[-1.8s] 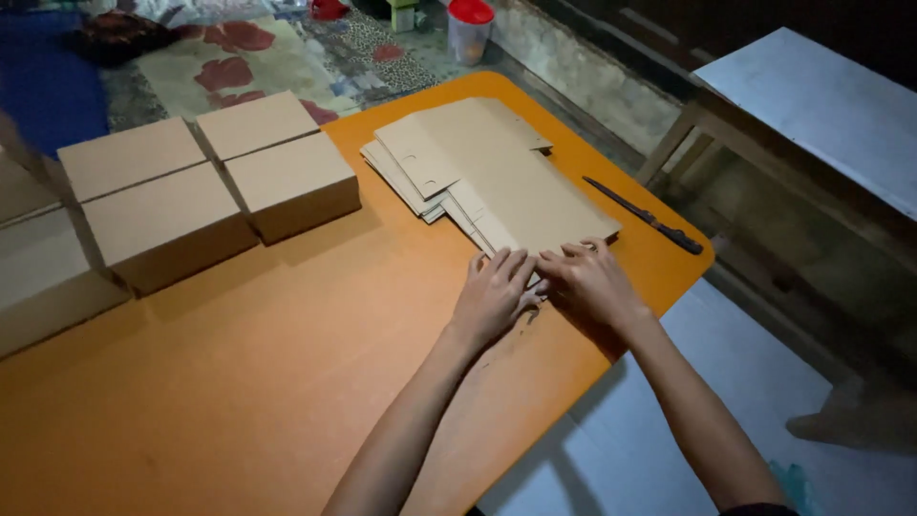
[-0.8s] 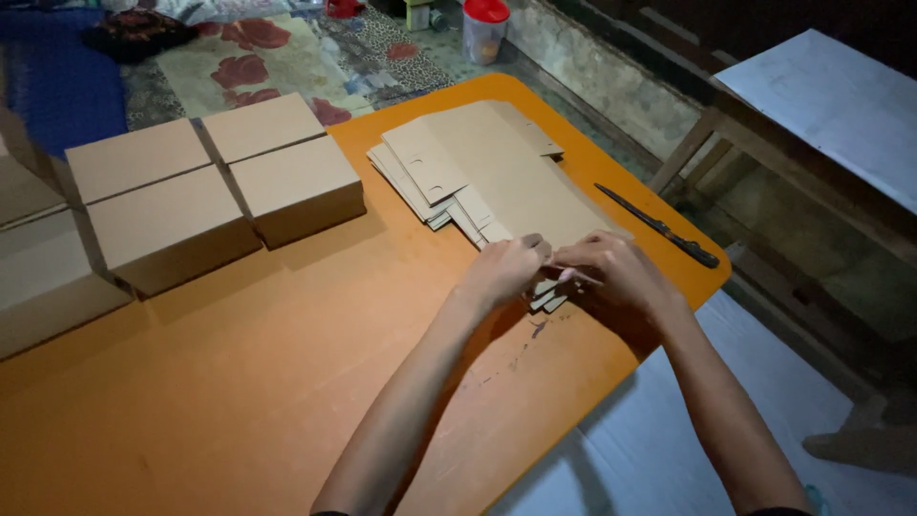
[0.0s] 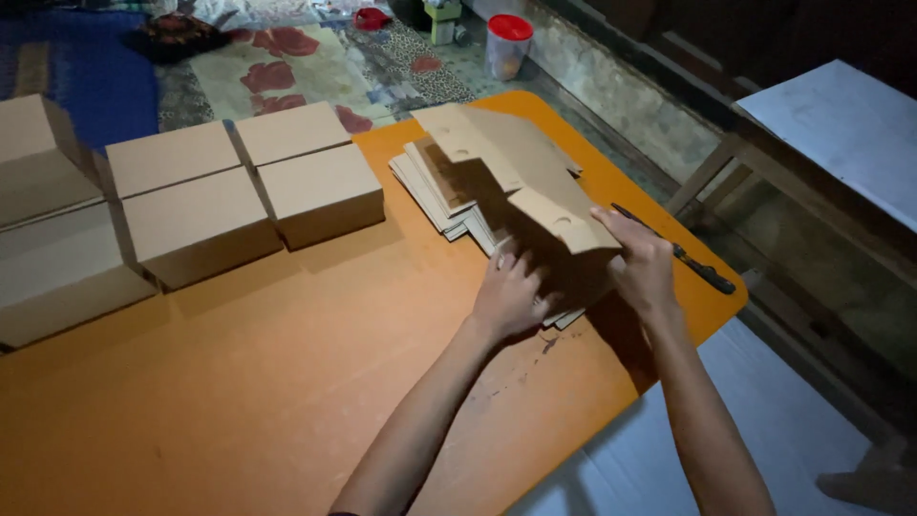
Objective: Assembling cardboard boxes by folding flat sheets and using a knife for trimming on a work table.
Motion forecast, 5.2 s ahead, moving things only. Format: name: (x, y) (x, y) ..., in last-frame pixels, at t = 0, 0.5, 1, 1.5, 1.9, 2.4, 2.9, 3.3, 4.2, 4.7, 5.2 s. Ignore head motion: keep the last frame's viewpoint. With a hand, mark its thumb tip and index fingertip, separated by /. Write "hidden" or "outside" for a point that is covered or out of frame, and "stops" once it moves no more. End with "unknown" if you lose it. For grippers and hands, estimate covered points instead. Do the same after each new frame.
flat die-cut cardboard box blank: (521, 172) (498, 321) (410, 367) (215, 462) (203, 464) (189, 463) (191, 457) (196, 451) (201, 448) (199, 450) (196, 459)
left hand: (556, 300)/(543, 282) (462, 286)/(463, 280) (217, 432)/(196, 458) outside (219, 469)/(218, 434) (310, 362)/(319, 320) (301, 358)/(319, 331) (309, 350)/(322, 337) (305, 350)/(314, 323) (302, 351)/(314, 325) (307, 349)/(314, 315)
right hand: (616, 242)/(592, 210) (672, 411)/(616, 378) (618, 332)/(628, 360) (342, 357)/(385, 346) (327, 379)/(347, 316) (364, 422)/(326, 345) (312, 448)/(308, 378) (304, 438)/(313, 373) (311, 393)/(316, 333) (325, 426)/(336, 368) (337, 469)/(354, 404)

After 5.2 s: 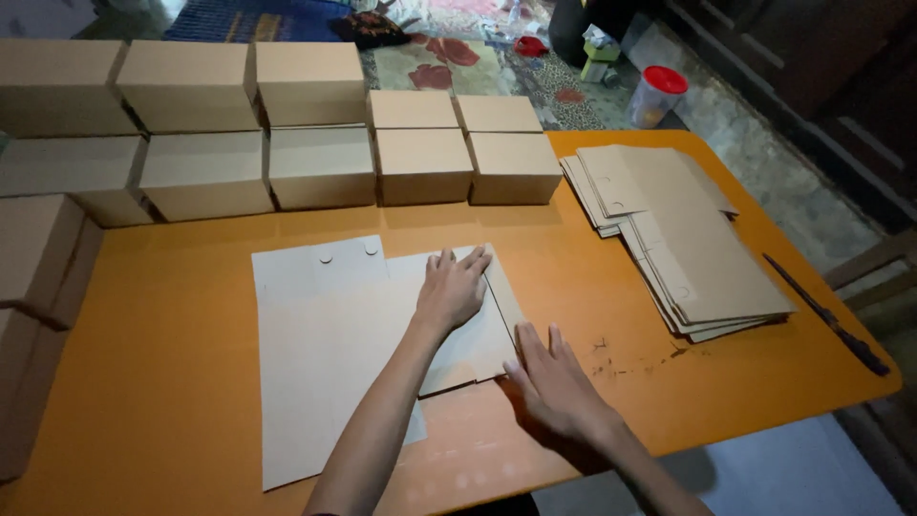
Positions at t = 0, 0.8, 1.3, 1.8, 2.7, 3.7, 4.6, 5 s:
flat die-cut cardboard box blank: (390, 324) (421, 320) (403, 329) (389, 333) (400, 335) (458, 317) (403, 326) (401, 327)
left hand: (479, 277)/(487, 254) (472, 323)/(466, 278) (416, 250)/(421, 242) (411, 284)/(387, 234) (442, 291)/(448, 258) (454, 323)/(448, 287) (413, 289)/(411, 248) (421, 286)/(422, 252)
right hand: (508, 360)/(518, 325) (548, 288)/(548, 267) (457, 280)/(447, 269) (417, 321)/(434, 286) (473, 271)/(483, 242) (592, 273)/(590, 259) (433, 296)/(440, 264) (410, 320)/(428, 282)

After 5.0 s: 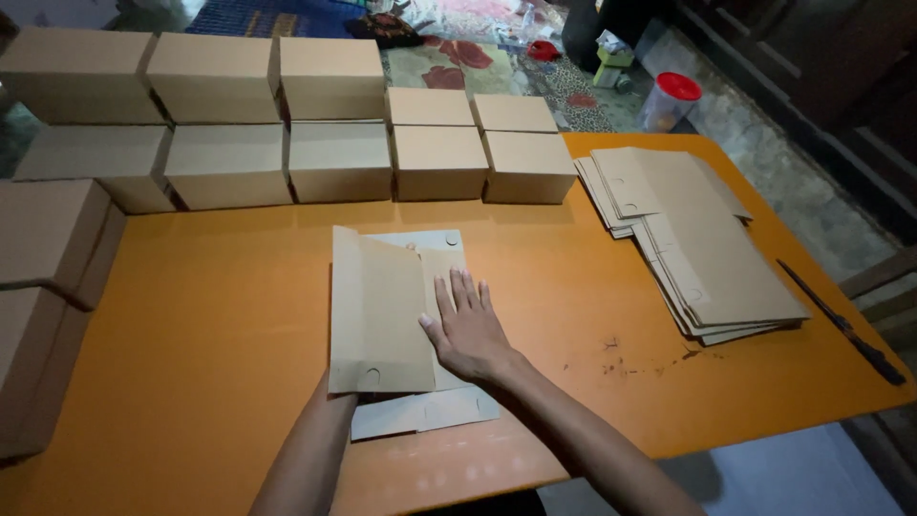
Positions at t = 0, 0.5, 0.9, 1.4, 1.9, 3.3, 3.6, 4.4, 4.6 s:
flat die-cut cardboard box blank: (410, 324) (404, 317) (422, 316) (453, 328) (445, 335) (454, 333) (456, 326) (454, 324) (459, 333)
left hand: (430, 284)/(433, 250) (428, 295)/(432, 269) (422, 298)/(425, 276) (416, 309)/(442, 285) (429, 334)/(425, 303) (419, 327)/(416, 296) (430, 336)/(431, 303) (439, 340)/(424, 314) (431, 352)/(405, 321)
right hand: (419, 317)/(437, 280) (414, 330)/(432, 273) (473, 341)/(460, 307) (569, 320)/(620, 282) (461, 387)/(477, 353) (466, 389)/(457, 341) (431, 414)/(423, 370) (437, 402)/(463, 323) (456, 407)/(450, 351)

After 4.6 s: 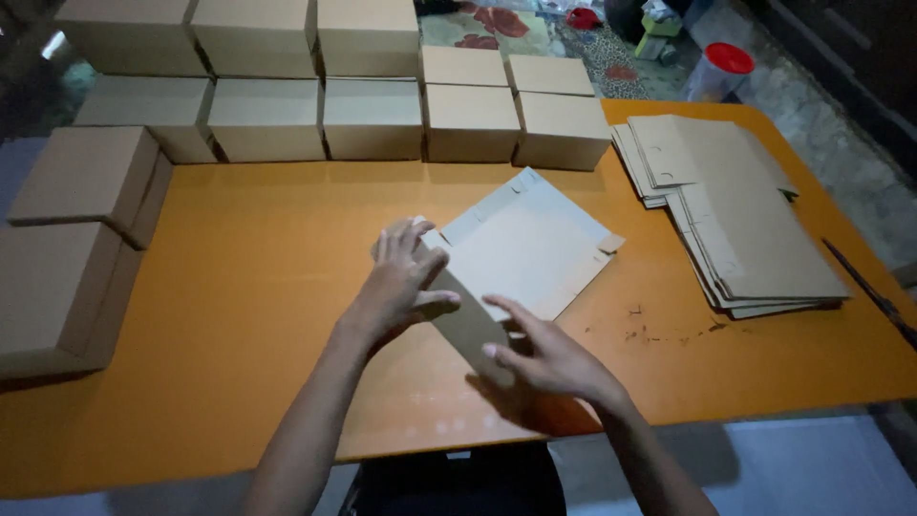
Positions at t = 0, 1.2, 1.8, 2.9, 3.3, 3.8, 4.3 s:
flat die-cut cardboard box blank: (490, 284) (474, 305) (480, 296) (487, 301) (486, 298) (485, 301) (478, 296)
left hand: (461, 300)/(437, 271) (412, 303)/(394, 281) (408, 278)/(420, 195) (441, 319)/(412, 248) (446, 321)/(412, 248) (442, 313)/(431, 277) (444, 313)/(428, 247)
right hand: (485, 350)/(481, 300) (434, 425)/(413, 383) (463, 256)/(445, 186) (425, 303)/(421, 260) (425, 303)/(421, 259) (439, 242)/(429, 219) (434, 225)/(437, 203)

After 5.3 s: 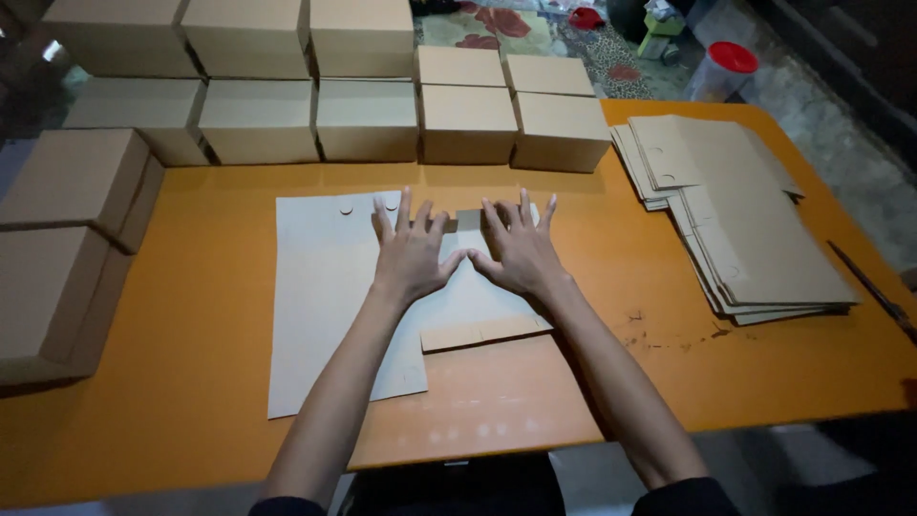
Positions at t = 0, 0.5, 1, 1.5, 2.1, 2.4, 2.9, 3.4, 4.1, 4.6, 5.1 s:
flat die-cut cardboard box blank: (404, 290) (402, 289) (400, 291) (396, 289) (398, 288) (399, 287) (405, 285) (403, 287) (403, 287) (409, 302) (465, 351)
left hand: (465, 258)/(446, 217) (460, 266)/(455, 232) (459, 266)/(456, 234) (467, 263)/(458, 232) (469, 263)/(460, 233) (482, 272)/(486, 236) (500, 277)/(489, 240) (499, 276)/(489, 240) (495, 288)/(489, 246) (493, 302)/(490, 258) (472, 282)/(443, 260)
right hand: (470, 253)/(482, 202) (469, 256)/(462, 231) (474, 258)/(461, 233) (473, 259)/(465, 234) (473, 261)/(469, 237) (489, 230)/(492, 219) (509, 236)/(523, 214) (527, 260)/(525, 240) (532, 224)/(542, 201) (548, 221)/(557, 200) (458, 361)/(471, 331)

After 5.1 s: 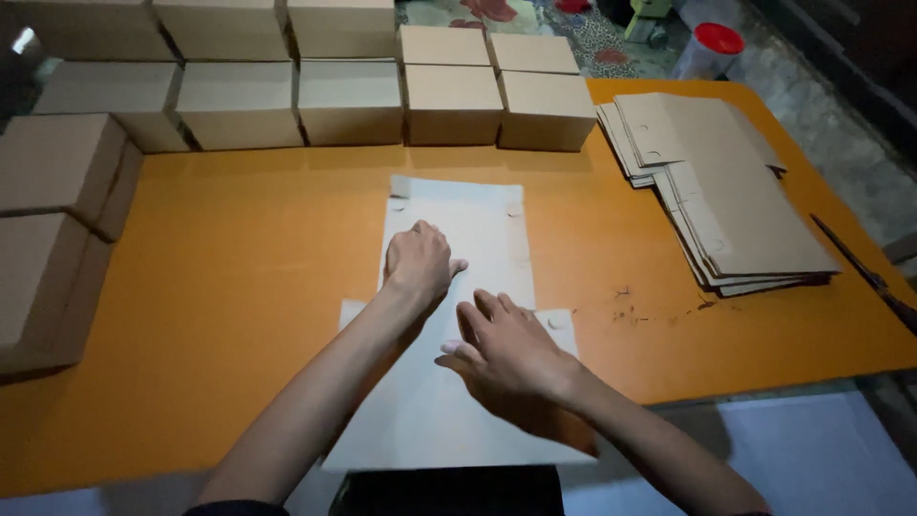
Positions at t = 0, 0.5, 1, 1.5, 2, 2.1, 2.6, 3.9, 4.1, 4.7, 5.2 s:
flat die-cut cardboard box blank: (456, 333) (485, 302) (489, 280) (492, 281) (492, 282) (491, 280) (489, 281) (484, 268) (455, 270) stops
left hand: (462, 265)/(432, 245) (412, 272)/(405, 275) (378, 241)/(380, 199) (379, 244)/(381, 230) (398, 254)/(380, 189) (391, 240)/(393, 207) (395, 245)/(401, 210) (419, 251)/(404, 218) (396, 253)/(383, 213) (418, 244)/(436, 211) (446, 236)/(445, 224)
right hand: (447, 341)/(460, 312) (459, 306)/(468, 274) (477, 305)/(465, 246) (410, 255)/(419, 191) (403, 248)/(402, 224) (402, 256)/(402, 231) (407, 255)/(390, 222) (435, 207)/(441, 164) (493, 228)/(501, 170) (497, 242)/(517, 161) (492, 236)/(508, 188)

